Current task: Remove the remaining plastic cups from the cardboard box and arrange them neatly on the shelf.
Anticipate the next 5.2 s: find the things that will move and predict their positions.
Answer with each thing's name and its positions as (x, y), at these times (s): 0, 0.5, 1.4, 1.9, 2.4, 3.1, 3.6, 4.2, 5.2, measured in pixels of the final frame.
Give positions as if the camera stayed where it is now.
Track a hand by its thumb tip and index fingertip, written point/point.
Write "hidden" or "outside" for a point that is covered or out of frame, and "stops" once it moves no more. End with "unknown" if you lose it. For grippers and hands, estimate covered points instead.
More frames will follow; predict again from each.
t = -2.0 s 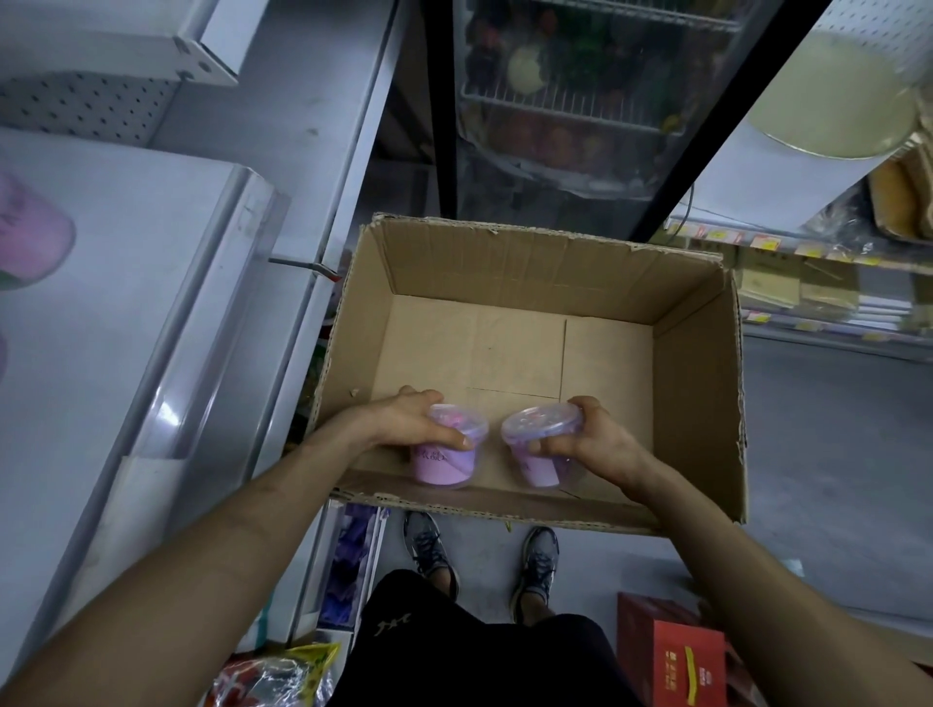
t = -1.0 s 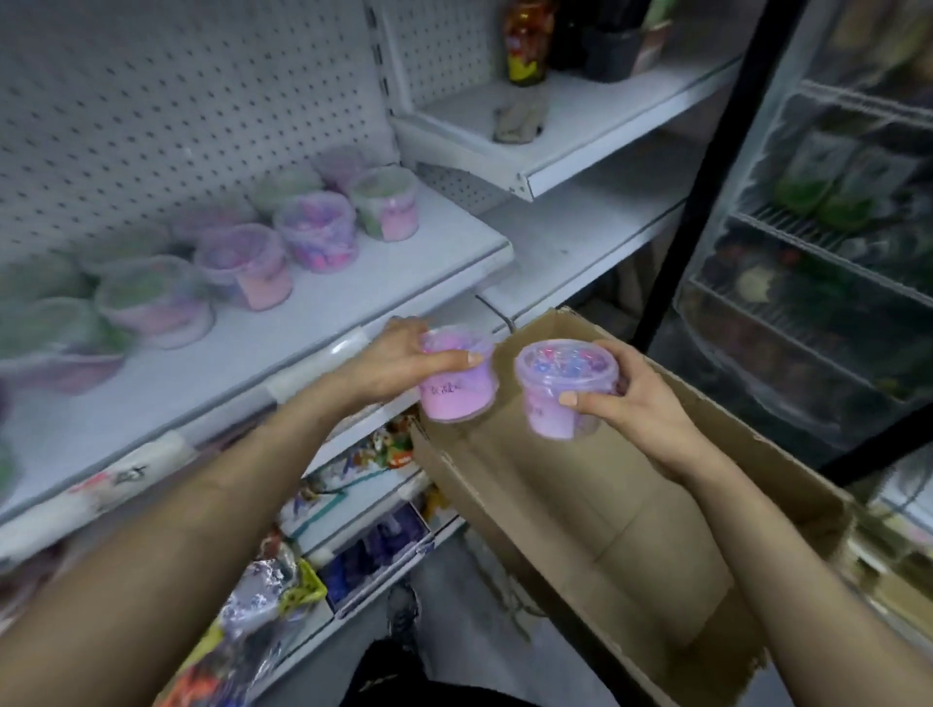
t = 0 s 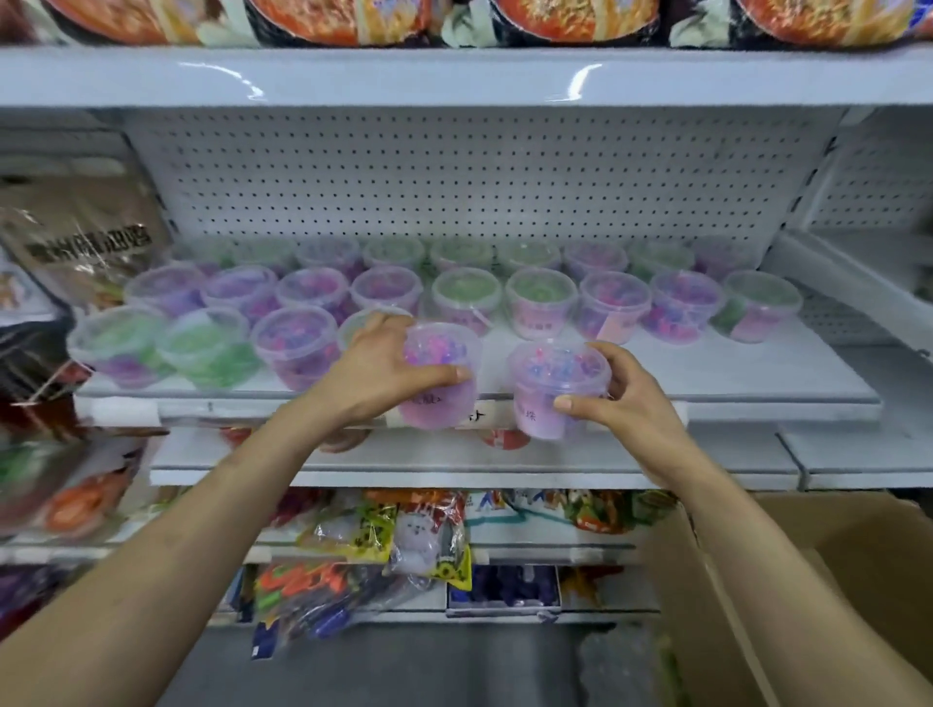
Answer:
clear cup with pink and blue beads: (437, 376) (388, 369) (409, 389) (549, 376) (601, 345) (569, 346) (553, 344) stops
clear cup with pink and blue beads: (558, 388) (477, 348) (476, 340) (518, 321) (518, 321) (518, 321) (509, 338) (479, 336) (481, 344)
left hand: (468, 373)/(427, 341) (411, 374)/(376, 321) (440, 398)/(383, 344) (574, 382)/(524, 333) (617, 352)/(568, 324) (552, 353)/(532, 317) (511, 345)/(508, 313) (469, 357)/(456, 308) (485, 360)/(454, 295)
right hand: (555, 408)/(580, 348) (491, 375)/(515, 326) (482, 379)/(488, 321) (589, 386)/(583, 333) (606, 367)/(617, 318) (597, 367)/(593, 326) (581, 356)/(587, 325) (566, 354)/(576, 315) (559, 364)/(581, 301)

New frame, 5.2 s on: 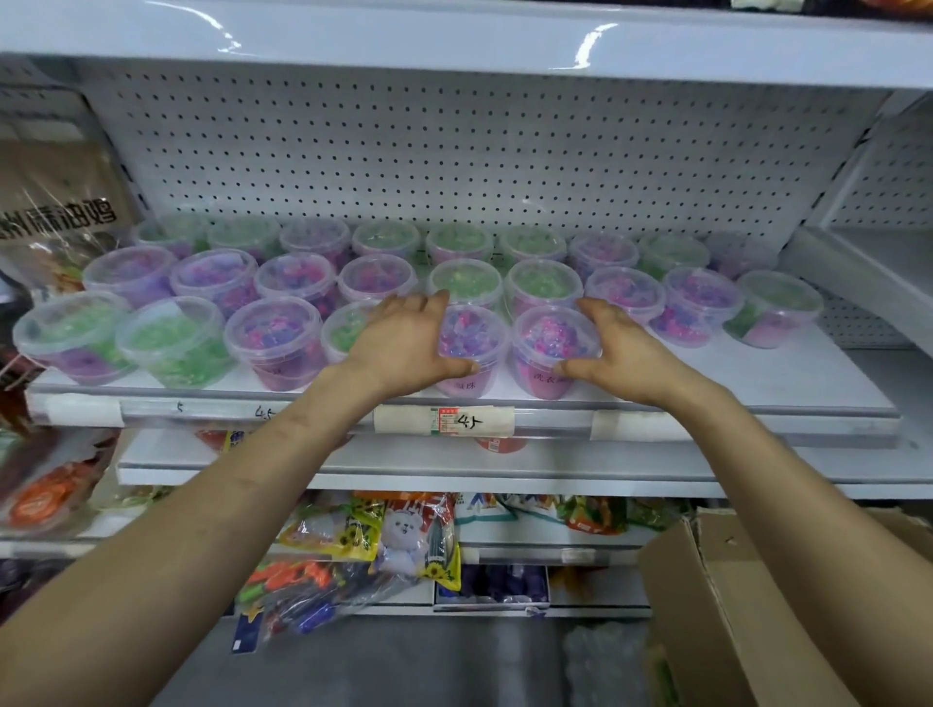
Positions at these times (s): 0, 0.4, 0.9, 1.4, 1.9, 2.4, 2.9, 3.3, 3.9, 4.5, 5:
clear cup with pink and blue beads: (469, 350) (468, 349) (459, 349) (448, 353) (447, 351) (444, 351) (438, 349) stops
left hand: (473, 363)/(440, 289) (473, 369)/(445, 299) (466, 370)/(439, 299) (355, 333)/(340, 290) (331, 366)/(337, 304) (335, 360)/(336, 306) (308, 347)/(305, 301) (242, 346)/(251, 292) (213, 341)/(225, 292) (129, 362)/(157, 297) (140, 364)/(168, 295)
right hand: (554, 368)/(579, 299) (550, 376)/(573, 299) (538, 377)/(560, 304) (516, 353)/(534, 281) (443, 368)/(473, 311) (451, 371)/(472, 310) (445, 369)/(465, 307) (376, 357)/(394, 293) (335, 372)/(354, 316) (246, 360)/(267, 308) (249, 365)/(269, 322)

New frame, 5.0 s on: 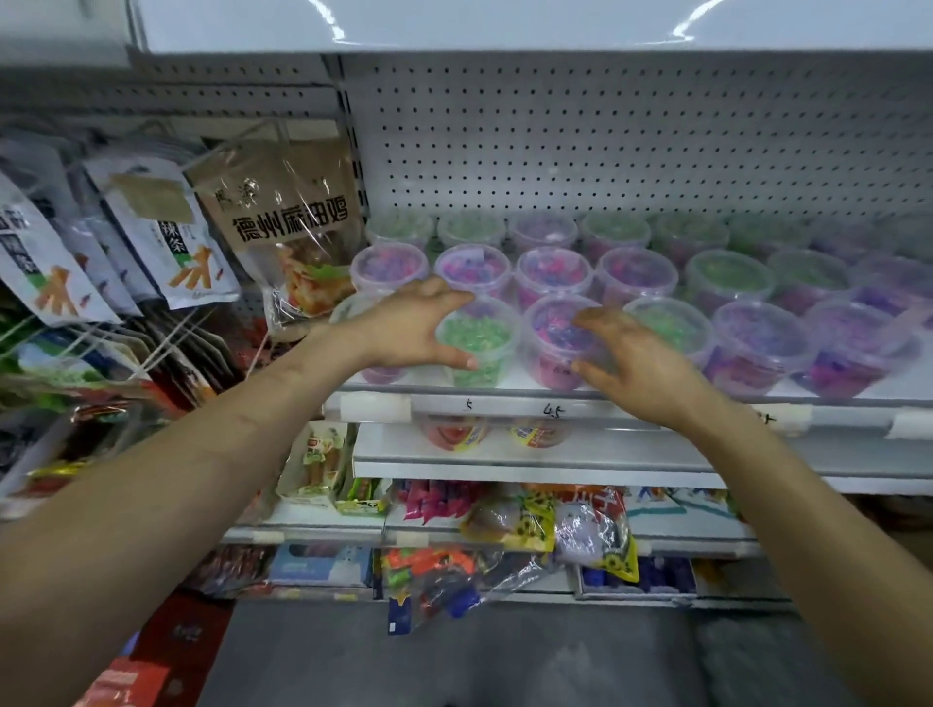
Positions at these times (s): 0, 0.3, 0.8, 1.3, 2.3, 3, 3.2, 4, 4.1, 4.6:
left hand: (474, 363)/(470, 293) (470, 362)/(474, 294) (467, 357)/(471, 293) (469, 359)/(472, 304) (461, 355)/(463, 301) (414, 334)/(412, 268) (376, 353)/(369, 287) (370, 354)/(379, 284) (380, 350)/(385, 283) (544, 356)/(532, 289)
right hand: (577, 363)/(580, 320) (569, 365)/(565, 322) (565, 358)/(559, 335) (564, 361)/(560, 335) (513, 349)/(517, 306) (565, 365)/(567, 327) (571, 359)/(571, 329) (572, 364)/(565, 331) (608, 354)/(600, 316) (676, 363)/(698, 309)

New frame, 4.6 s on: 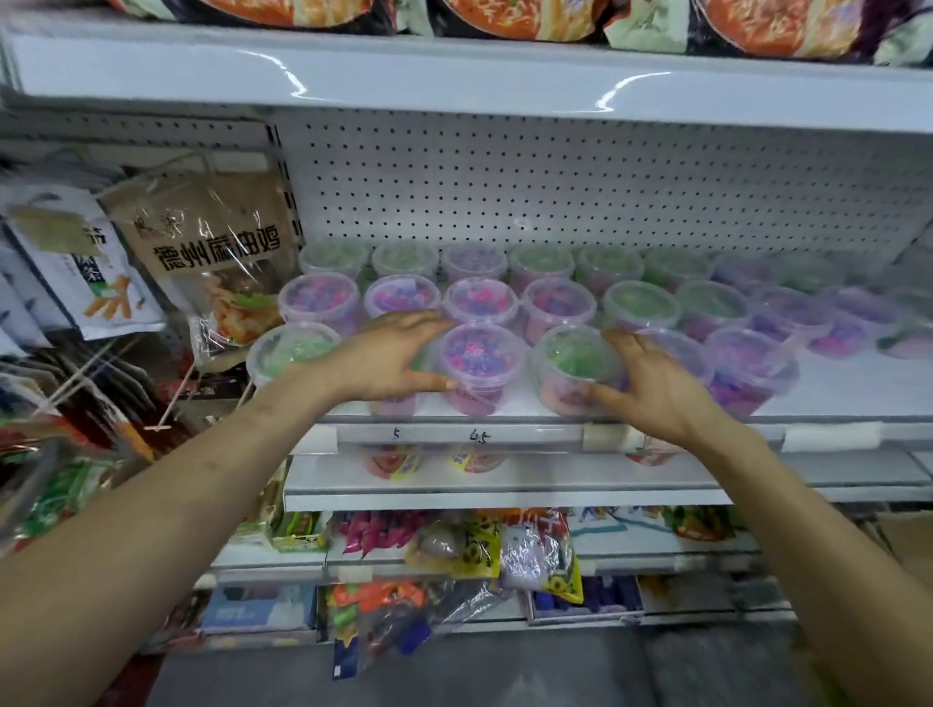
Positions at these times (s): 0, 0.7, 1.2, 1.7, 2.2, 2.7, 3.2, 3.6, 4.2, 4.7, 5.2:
clear cup with pink and blue beads: (787, 319) (787, 319) (787, 319) (787, 319) (787, 319) (786, 316) (780, 321) (780, 320) (791, 318) (803, 318) (809, 319)
clear cup with pink and blue beads: (853, 321) (853, 321) (853, 321) (853, 321) (853, 321) (853, 321) (853, 321) (853, 321) (853, 321) (853, 321) (832, 323)
left hand: (457, 384)/(451, 319) (570, 385)/(539, 324) (593, 386)/(572, 325) (661, 382)/(631, 326) (650, 328)/(635, 291) (650, 322)/(639, 288) (657, 325)/(641, 275) (738, 319)/(707, 283) (740, 318)/(709, 287) (737, 319)/(710, 278) (844, 332)/(778, 292)
right hand: (584, 388)/(605, 337) (674, 392)/(683, 337) (699, 383)/(708, 327) (758, 390)/(758, 339) (806, 360)/(797, 319) (812, 331)/(787, 295) (793, 323)/(777, 288) (792, 331)/(781, 294) (806, 333)/(797, 296) (850, 322)/(824, 291) (890, 329)/(876, 291)

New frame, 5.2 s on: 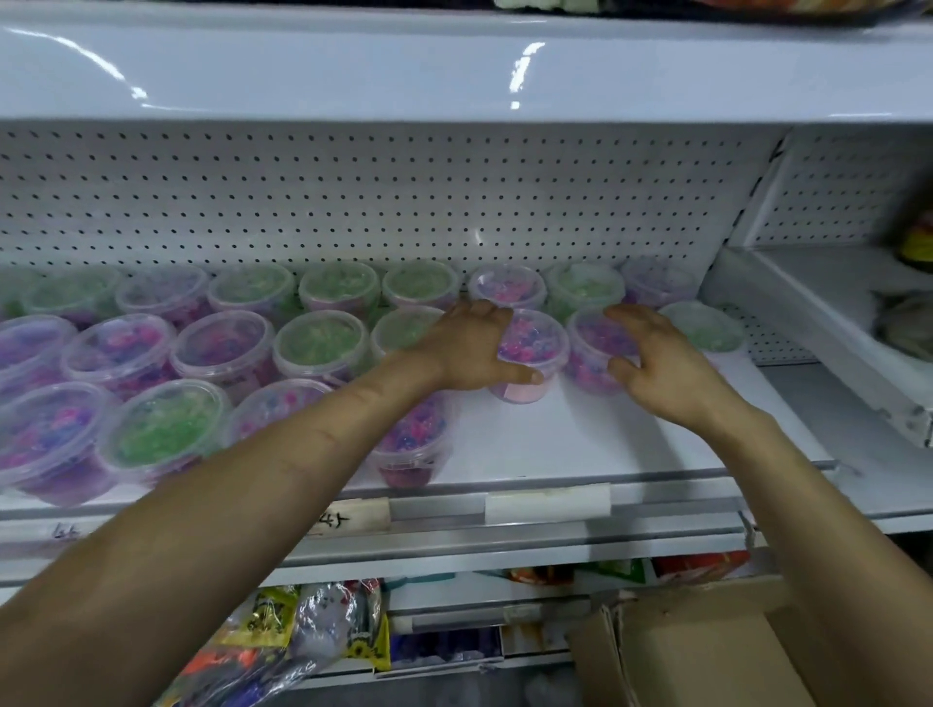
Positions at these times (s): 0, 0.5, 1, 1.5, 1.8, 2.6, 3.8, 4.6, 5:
clear cup with green beads: (706, 331) (706, 331) (706, 331) (706, 331) (706, 331) (706, 331) (706, 331) (665, 346) (669, 347)
left hand: (544, 375)/(512, 317) (518, 374)/(500, 305) (511, 373)/(496, 300) (519, 370)/(504, 297) (520, 371)/(501, 297) (519, 368)/(502, 296) (557, 363)/(528, 297) (610, 355)/(569, 324) (596, 356)/(571, 321)
right hand: (619, 365)/(613, 314) (612, 370)/(609, 327) (620, 371)/(602, 339) (606, 368)/(595, 326) (609, 362)/(607, 300) (588, 372)/(597, 299) (609, 369)/(598, 318) (682, 351)/(682, 312) (683, 354)/(686, 320)

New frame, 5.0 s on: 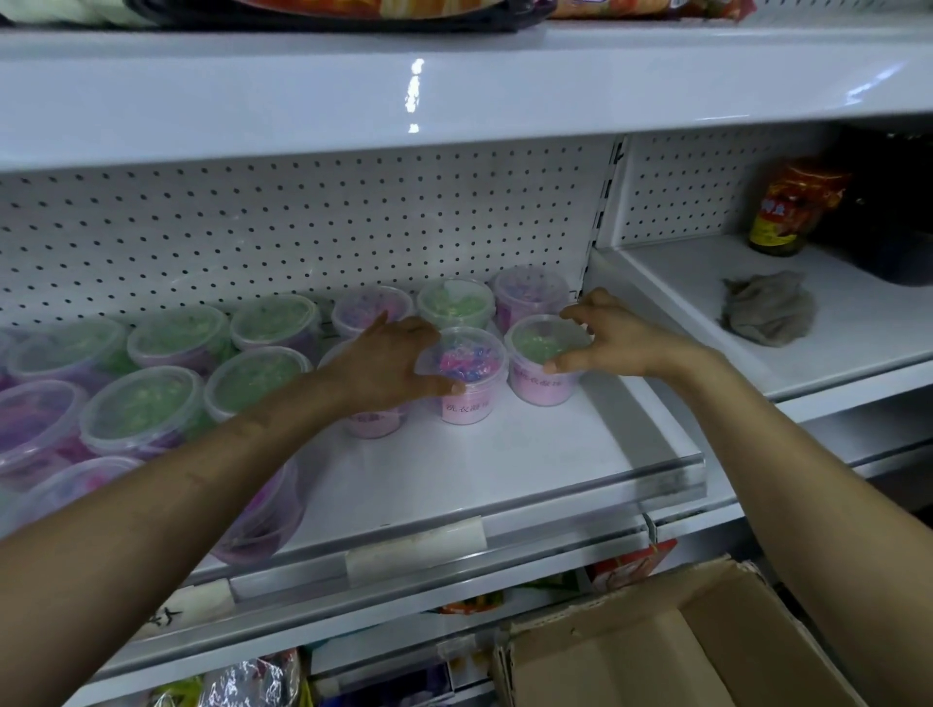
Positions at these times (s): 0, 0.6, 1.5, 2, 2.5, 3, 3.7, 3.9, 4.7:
left hand: (460, 382)/(444, 344) (461, 383)/(451, 338) (457, 383)/(443, 340) (441, 363)/(423, 337) (361, 349)/(356, 321) (365, 345)/(362, 320) (365, 362)/(346, 340) (354, 359)/(341, 333) (350, 356)/(339, 336)
right hand: (548, 369)/(552, 332) (555, 364)/(541, 324) (527, 311)/(549, 278) (512, 310)/(529, 274) (447, 321)/(445, 283) (446, 324)/(446, 273) (442, 324)/(442, 273) (429, 322)/(449, 280) (437, 324)/(439, 277)

